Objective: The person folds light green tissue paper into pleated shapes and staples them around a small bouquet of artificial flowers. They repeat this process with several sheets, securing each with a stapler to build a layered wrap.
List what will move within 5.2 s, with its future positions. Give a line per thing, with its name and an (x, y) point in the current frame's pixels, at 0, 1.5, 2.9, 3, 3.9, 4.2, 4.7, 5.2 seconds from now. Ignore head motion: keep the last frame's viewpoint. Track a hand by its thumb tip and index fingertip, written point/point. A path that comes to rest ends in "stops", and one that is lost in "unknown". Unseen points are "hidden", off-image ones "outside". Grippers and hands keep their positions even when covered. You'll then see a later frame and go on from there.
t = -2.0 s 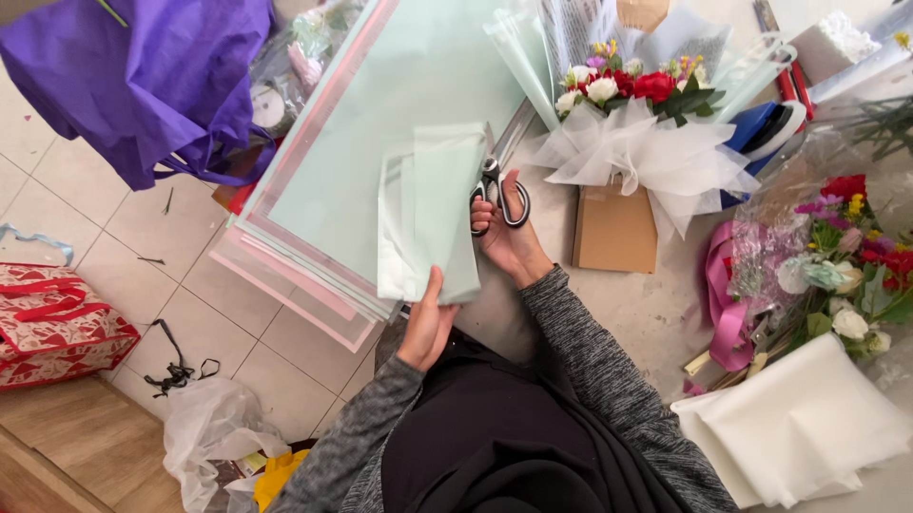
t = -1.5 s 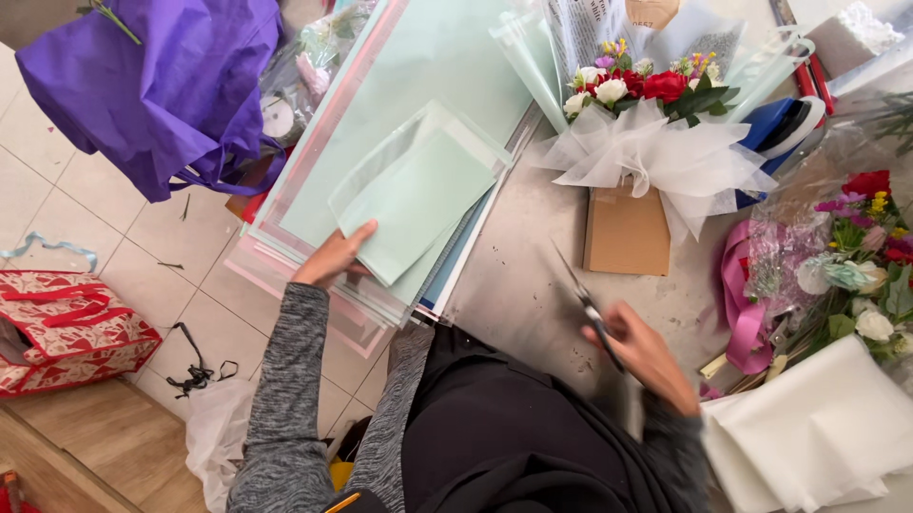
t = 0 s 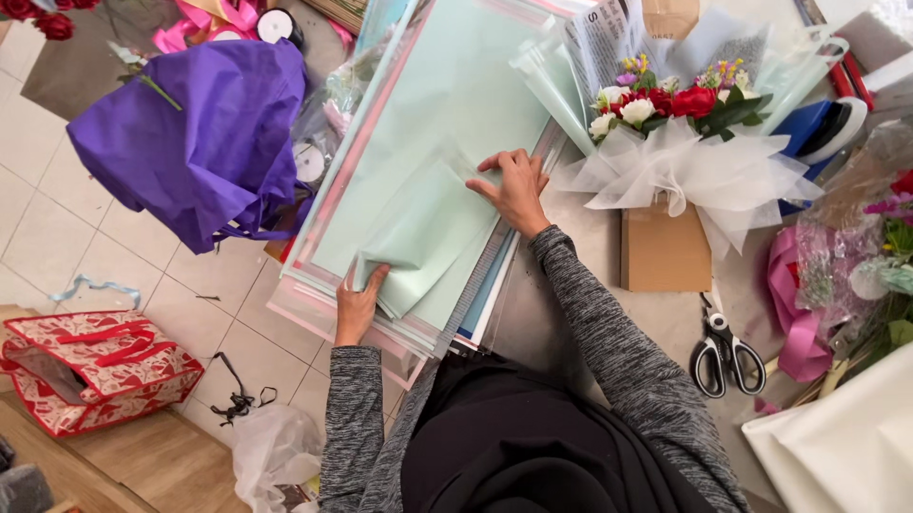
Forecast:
light green sheet with translucent border: (421, 235) (479, 232) stops
stack of light green paper pieces: (424, 245) (716, 354) (668, 330) (671, 326) (649, 348) (688, 363) (664, 364) (690, 332)
left hand: (390, 269)/(380, 257) (622, 305)/(631, 275) (617, 332)/(617, 315) (638, 343)/(640, 327) (619, 343)/(616, 355) (651, 352)/(665, 350) (650, 364)/(661, 353) (633, 396)/(654, 317)
right hand: (469, 185)/(484, 172) (872, 359)/(888, 369) (715, 376)/(724, 383) (685, 382)/(698, 387) (709, 378)/(705, 368) (685, 385)/(715, 341) (654, 368)/(665, 358) (712, 342)/(735, 311)

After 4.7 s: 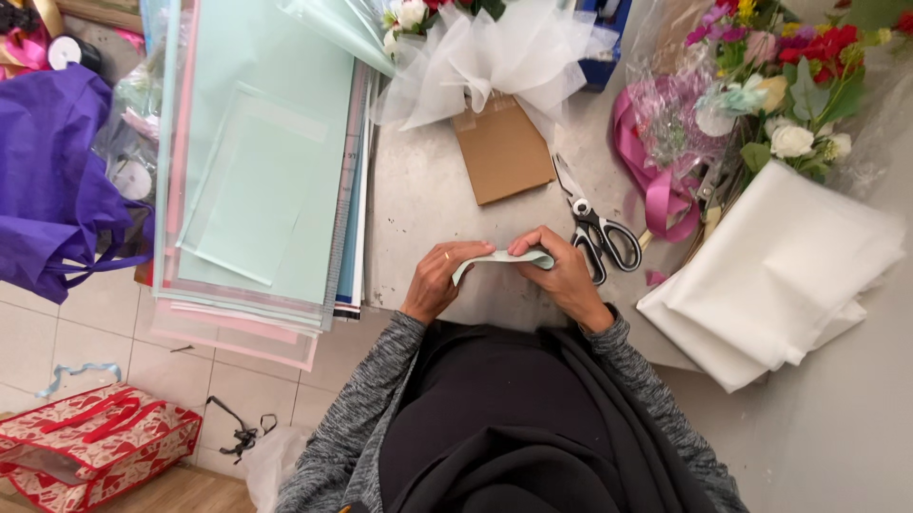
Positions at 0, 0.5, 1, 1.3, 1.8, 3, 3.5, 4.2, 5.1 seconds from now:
black and white scissors: (586, 218) (586, 218) (586, 218) (587, 218) (595, 217) (569, 225) (570, 229) (588, 229) (584, 200)
stack of light green paper pieces: (504, 259) (491, 215) (484, 218) (433, 184) (434, 145) (490, 150) (498, 152) (519, 173) (459, 221)
left hand: (479, 262)/(490, 248) (449, 297)/(483, 216) (466, 222)/(491, 200) (414, 196)/(446, 181) (416, 161)/(447, 140) (469, 167)/(502, 148) (475, 165)/(508, 148) (502, 187)/(534, 168) (453, 232)/(463, 209)
right hand: (503, 266)/(511, 254) (509, 218)/(531, 180) (502, 229)/(533, 189) (589, 247)/(616, 231) (591, 249)/(615, 246) (628, 253)/(530, 256) (624, 257)/(546, 269) (627, 243)/(557, 256) (583, 242)/(611, 215)

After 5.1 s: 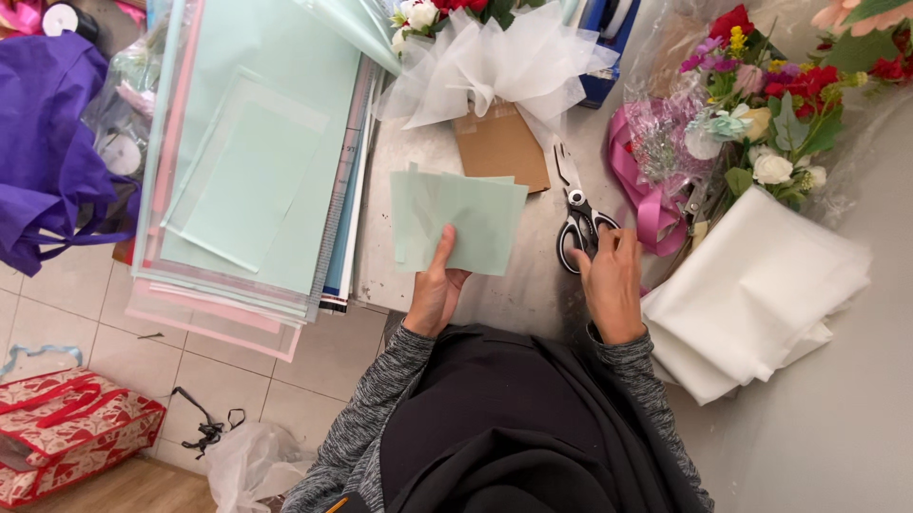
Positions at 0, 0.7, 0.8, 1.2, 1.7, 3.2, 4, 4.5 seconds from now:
black and white scissors: (578, 208) (607, 209) stops
stack of light green paper pieces: (455, 221) (458, 236) (463, 237) (535, 280) (530, 260) stops
single light green paper square: hidden (529, 226) (533, 228) (596, 233) (620, 230) (565, 243) (567, 269) (556, 248)
left hand: (448, 231)/(458, 210) (440, 245)/(459, 225) (443, 250)/(458, 232) (482, 271)/(486, 266) (453, 258)/(385, 226) (552, 268)/(543, 264) (560, 280)/(557, 282) (545, 274)/(537, 265)
right hand: (572, 252)/(601, 227) (540, 224)/(537, 216) (550, 227)/(547, 216) (620, 229)/(621, 211) (644, 226)/(646, 215) (558, 270)/(563, 267) (569, 279)/(573, 280) (558, 278)/(569, 272)

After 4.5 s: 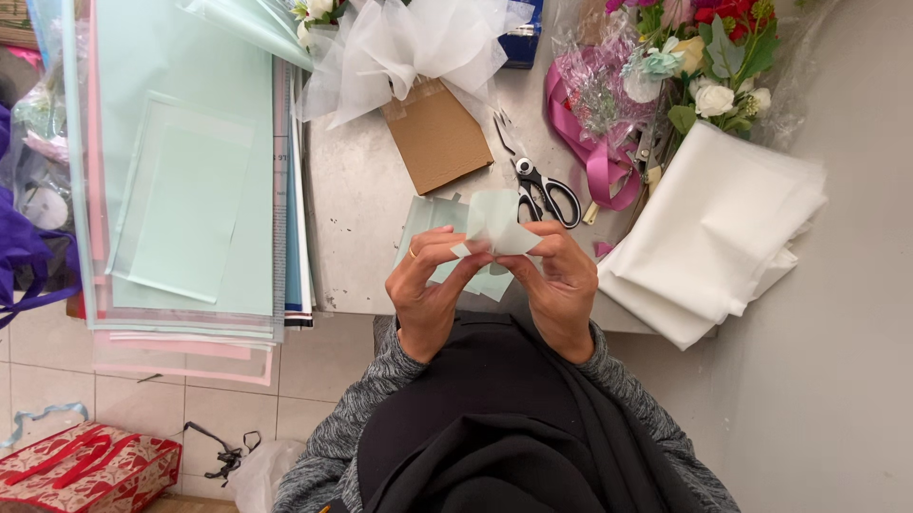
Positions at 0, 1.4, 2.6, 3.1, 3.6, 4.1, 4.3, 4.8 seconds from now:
single light green paper square: (494, 225) (481, 192) (480, 188) (477, 187) (478, 191) (485, 197) (476, 193) (473, 198)
left hand: (487, 254)/(476, 247) (489, 240)/(450, 188) (484, 232)/(454, 181) (491, 243)/(460, 180) (481, 239)/(454, 191) (480, 228)/(452, 204) (476, 231)/(455, 202) (484, 239)/(457, 188)
right hand: (501, 255)/(511, 248) (484, 251)/(502, 219) (499, 229)/(498, 233) (490, 228)/(493, 231) (489, 238)/(498, 230) (489, 234)/(491, 233) stops

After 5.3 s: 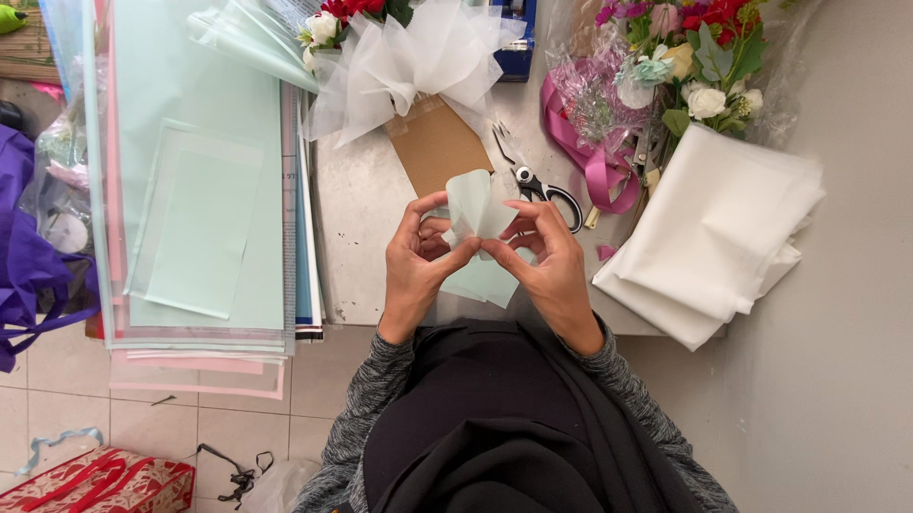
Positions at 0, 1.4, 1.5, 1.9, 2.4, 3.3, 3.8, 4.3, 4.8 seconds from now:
single light green paper square: (478, 207) (474, 215) (477, 216) (498, 187) (496, 182) (400, 160) (352, 156) (357, 145) (373, 136)
left hand: (479, 244)/(445, 196) (479, 248)/(463, 230) (483, 247)/(468, 229) (492, 235)/(481, 225) (488, 231)/(475, 217) (416, 201)/(407, 214) (374, 194)/(369, 208) (377, 185)/(375, 197) (391, 175)/(391, 184)
right hand: (483, 241)/(507, 203) (475, 240)/(482, 242) (478, 241)/(481, 238) (495, 227)/(502, 233) (489, 214)/(499, 214) (540, 41)/(548, 29) (509, 35)/(518, 34) (514, 36)/(519, 43) (513, 59)/(517, 65)

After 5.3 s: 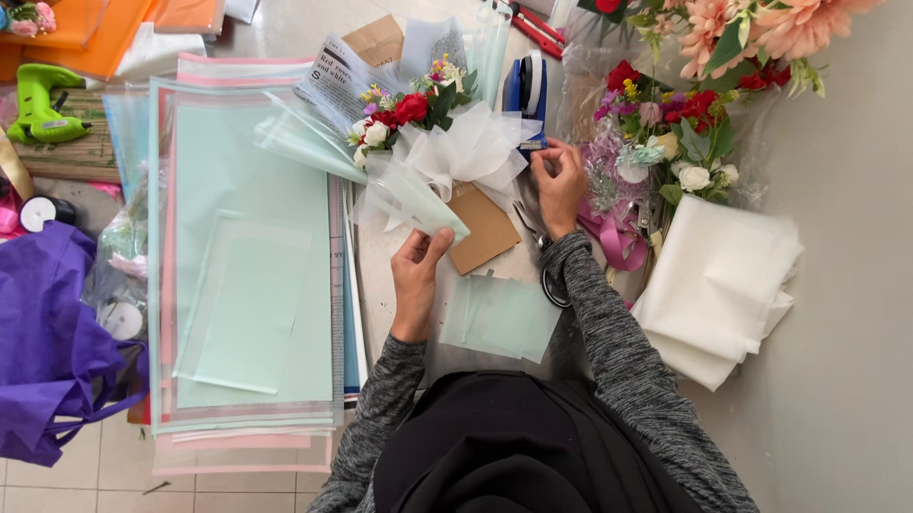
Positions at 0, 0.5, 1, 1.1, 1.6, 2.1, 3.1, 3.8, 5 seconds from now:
single light green paper square: (418, 201) (422, 196) (442, 213) (442, 213) (435, 231) (432, 243) (424, 258) (466, 145) (469, 183)
blue tape dispenser: (526, 101) (526, 101) (526, 101) (526, 101) (526, 101) (525, 107) (552, 130) stops
left hand: (451, 232)/(449, 238) (467, 212)/(463, 217) (485, 224)/(479, 225) (483, 226)/(477, 227) (469, 244)/(463, 239) (454, 272)/(447, 270) (441, 285)/(433, 287) (471, 180)/(458, 174) (469, 207)/(457, 206)
right hand: (533, 153)/(539, 155) (510, 218)/(500, 219) (490, 227)/(483, 224) (491, 228)/(484, 226) (473, 243)/(506, 236) (514, 163)/(551, 128) (499, 160)/(509, 127) (505, 112)/(500, 93) (487, 210)/(492, 189)

